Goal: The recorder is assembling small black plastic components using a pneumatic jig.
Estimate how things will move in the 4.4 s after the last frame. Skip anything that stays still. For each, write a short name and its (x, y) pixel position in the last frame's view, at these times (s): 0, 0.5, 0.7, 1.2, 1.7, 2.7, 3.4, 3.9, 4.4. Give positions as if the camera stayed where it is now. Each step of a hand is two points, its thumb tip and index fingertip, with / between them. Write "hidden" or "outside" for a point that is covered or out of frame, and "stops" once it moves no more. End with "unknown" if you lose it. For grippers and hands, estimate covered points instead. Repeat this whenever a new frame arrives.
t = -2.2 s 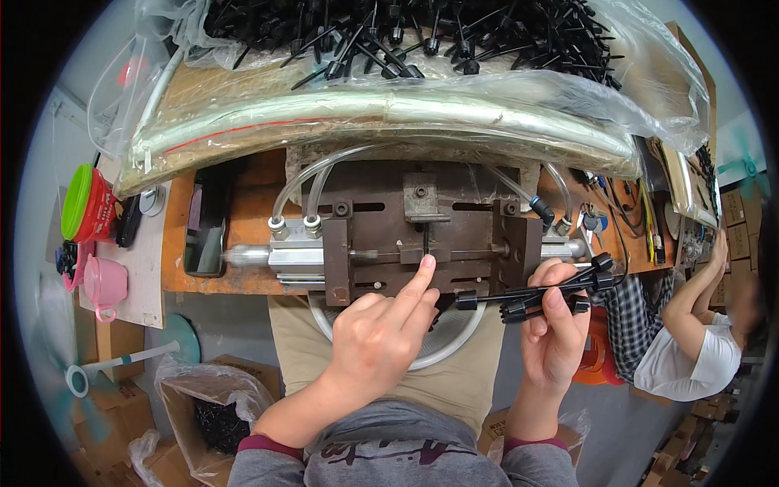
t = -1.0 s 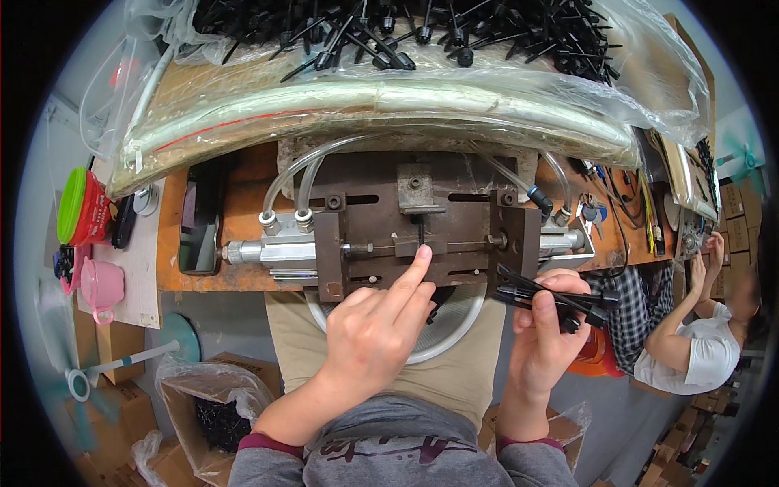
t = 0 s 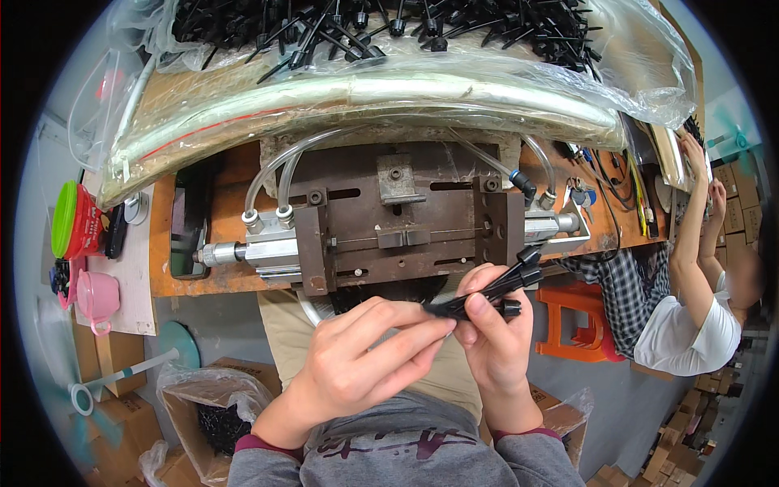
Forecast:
bunch of black plastic stems: (497, 293) (504, 294) (530, 318) (548, 333) (483, 326) (492, 323) (498, 316) (516, 318) (490, 309)
black plastic stem: hidden (411, 318) (401, 253) (404, 228) (406, 252) hidden hidden hidden hidden
black plastic stem: hidden hidden hidden hidden hidden hidden (406, 248) (406, 230) hidden
left hand: (426, 341)/(441, 327) (413, 384)/(414, 352) (410, 325)/(408, 299) (413, 299)/(410, 279) (447, 365)/(449, 335) (425, 330)/(425, 298) (409, 325)/(408, 301) (410, 302)/(409, 282) (433, 359)/(437, 332)
right hand: (471, 302)/(474, 286) (495, 293)/(498, 277) (513, 312)/(522, 294) (510, 312)/(542, 316) (467, 311)/(473, 306) (478, 319)/(486, 302) (480, 303)/(499, 297) (507, 301)/(533, 309) (472, 295)/(512, 280)

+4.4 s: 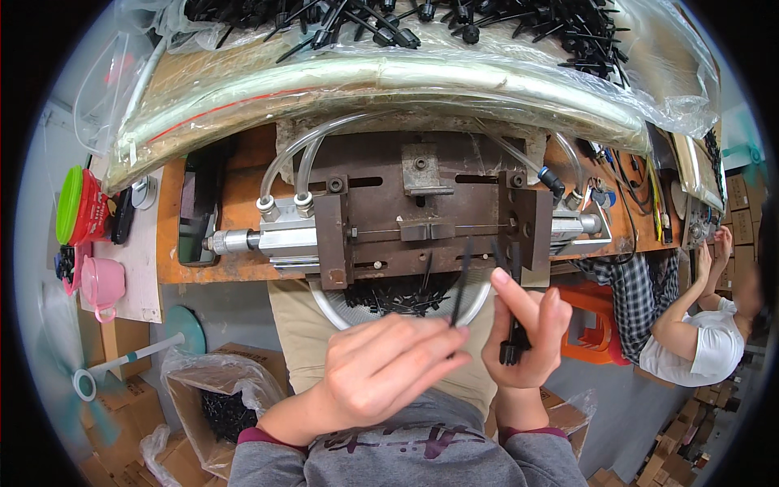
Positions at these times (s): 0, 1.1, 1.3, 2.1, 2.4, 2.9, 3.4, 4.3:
bunch of black plastic stems: (514, 310) (485, 299) hidden hidden hidden hidden hidden hidden
black plastic stem: (460, 290) (428, 247) hidden hidden hidden hidden hidden hidden
black plastic stem: hidden hidden (444, 279) (430, 223) hidden hidden hidden hidden
black plastic stem: hidden hidden (500, 257) (482, 263) (432, 226) hidden hidden hidden
left hand: (451, 359)/(459, 332) (472, 370)/(477, 341) (440, 346)/(445, 322) (423, 302)/(429, 280) (409, 367)/(413, 351) (457, 362)/(470, 322) (360, 333)/(330, 311) (367, 323)/(338, 302)
right hand: (494, 294)/(540, 283) (457, 327)/(466, 299) (491, 299)/(500, 287) (460, 309)/(475, 292) (448, 306)/(443, 281) (449, 271)/(445, 247) (408, 321)/(396, 310) (416, 309)/(407, 296)

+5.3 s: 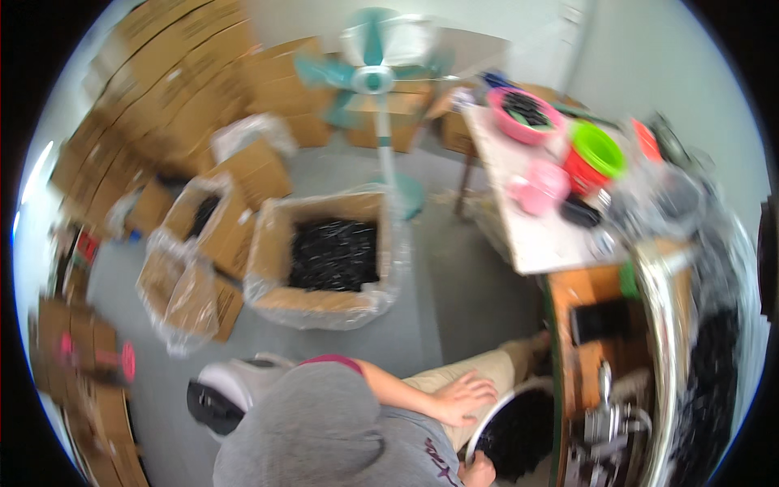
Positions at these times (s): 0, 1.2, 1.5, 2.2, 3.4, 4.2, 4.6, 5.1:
bunch of black plastic stems: hidden hidden (677, 443) hidden outside outside outside outside
left hand: (472, 421)/(495, 402) (470, 409)/(496, 393) (470, 409)/(497, 393) (519, 474)/(556, 470) outside (556, 481)/(571, 480) outside outside
right hand: (456, 461)/(477, 444) (678, 446)/(688, 429) (671, 452)/(681, 441) unknown

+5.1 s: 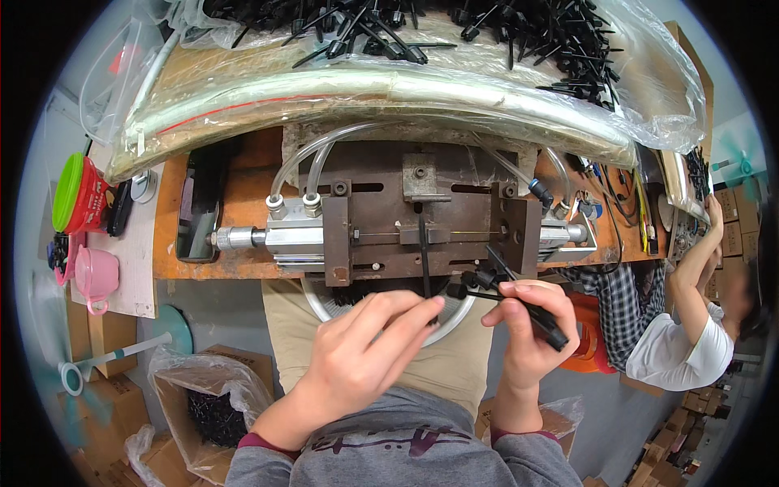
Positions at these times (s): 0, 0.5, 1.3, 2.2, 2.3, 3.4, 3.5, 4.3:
bunch of black plastic stems: (517, 304) (519, 300) (530, 296) (514, 311) (538, 289) (510, 318) (520, 313) (524, 307)
black plastic stem: (425, 264) (426, 226) hidden hidden hidden hidden hidden hidden
black plastic stem: hidden hidden hidden (469, 354) (444, 339) hidden hidden hidden
black plastic stem: hidden hidden hidden hidden hidden (494, 355) (495, 358) (426, 229)
left hand: (424, 339)/(432, 310) (419, 300)/(425, 277) (430, 331)/(429, 301) (455, 402)/(454, 366) (437, 398)/(437, 366) (444, 401)/(474, 382) (439, 409)/(468, 388) (431, 309)/(440, 280)
right hand: (501, 303)/(517, 289) (526, 292)/(536, 282) (552, 285)/(551, 273) (546, 285)/(539, 282) (569, 275)/(563, 271) (529, 301)/(523, 299) (537, 294)/(532, 294) (552, 288)/(543, 291)

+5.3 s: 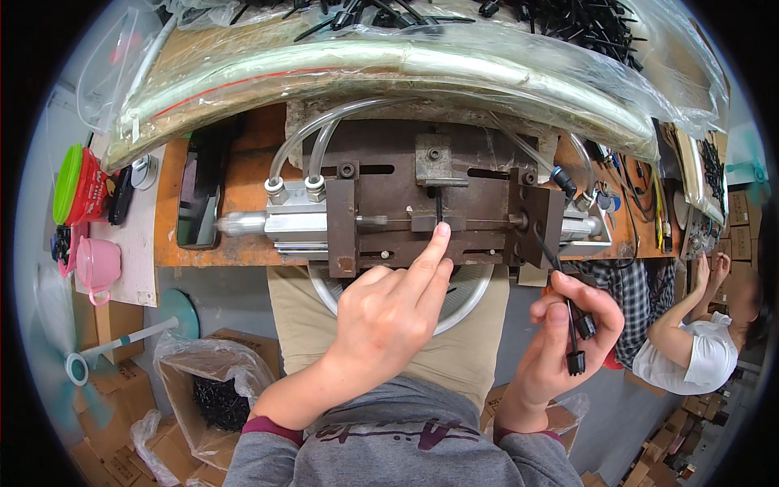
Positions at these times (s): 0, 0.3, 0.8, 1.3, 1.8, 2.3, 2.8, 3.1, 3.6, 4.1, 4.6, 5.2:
bunch of black plastic stems: (572, 314) (501, 307) hidden hidden hidden hidden hidden hidden hidden hidden hidden hidden
black plastic stem: (438, 211) (439, 236) hidden hidden hidden hidden hidden hidden hidden hidden hidden hidden
black plastic stem: hidden hidden (438, 212) (439, 228) hidden hidden hidden hidden hidden hidden hidden hidden
black plastic stem: hidden hidden (556, 269) (485, 253) (438, 210) hidden hidden hidden hidden hidden hidden hidden
left hand: (434, 290)/(438, 266) (478, 380)/(487, 334) (431, 291)/(438, 268) (424, 307)/(432, 287) (410, 361)/(419, 339) (439, 371)/(467, 323) (458, 369)/(484, 333) (434, 365)/(457, 326) (425, 367)/(446, 326) (400, 356)/(427, 310) (408, 352)/(446, 316) (451, 323)/(457, 280)
right hand: (554, 306)/(582, 292) (484, 315)/(491, 296) (499, 330)/(544, 279) (465, 303)/(483, 288) (443, 288)/(446, 279) outside (463, 7)/outside (470, 20)/(479, 19) (441, 44)/(486, 31) (408, 33)/(411, 15) outside (514, 241)/(482, 235)

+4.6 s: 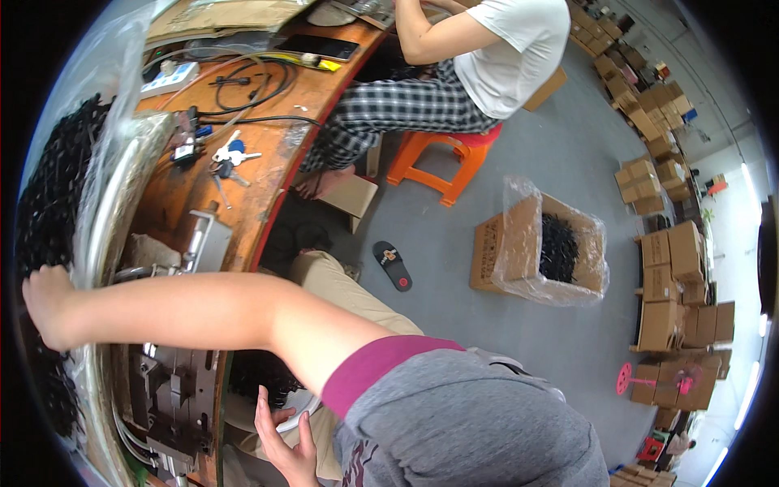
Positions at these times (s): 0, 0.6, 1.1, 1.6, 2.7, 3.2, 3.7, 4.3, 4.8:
bunch of black plastic stems: hidden (152, 409) (199, 407) (212, 385) (205, 382) (195, 357) (198, 366) (199, 357) (205, 358)
black plastic stem: hidden hidden hidden (171, 423) (178, 403) hidden hidden hidden hidden
black plastic stem: hidden hidden hidden hidden (181, 417) (171, 393) (182, 399) hidden hidden
black plastic stem: hidden hidden hidden hidden hidden hidden hidden (186, 392) (178, 376)
left hand: (300, 418)/(257, 396) (205, 443)/(167, 445) (227, 434)/(195, 429) (223, 443)/(197, 439) (246, 415)/(211, 413) (228, 408)/(209, 401) (250, 420)/(221, 412) (243, 423)/(212, 417) (230, 405)/(207, 398)
right hand: (51, 317)/(46, 290) (148, 408)/(152, 415) (202, 410)/(199, 413) (206, 376)/(207, 386) (211, 397)/(206, 394) (199, 365)/(207, 375) (199, 369)/(214, 385) (197, 357)/(206, 371) (202, 357)/(219, 375)

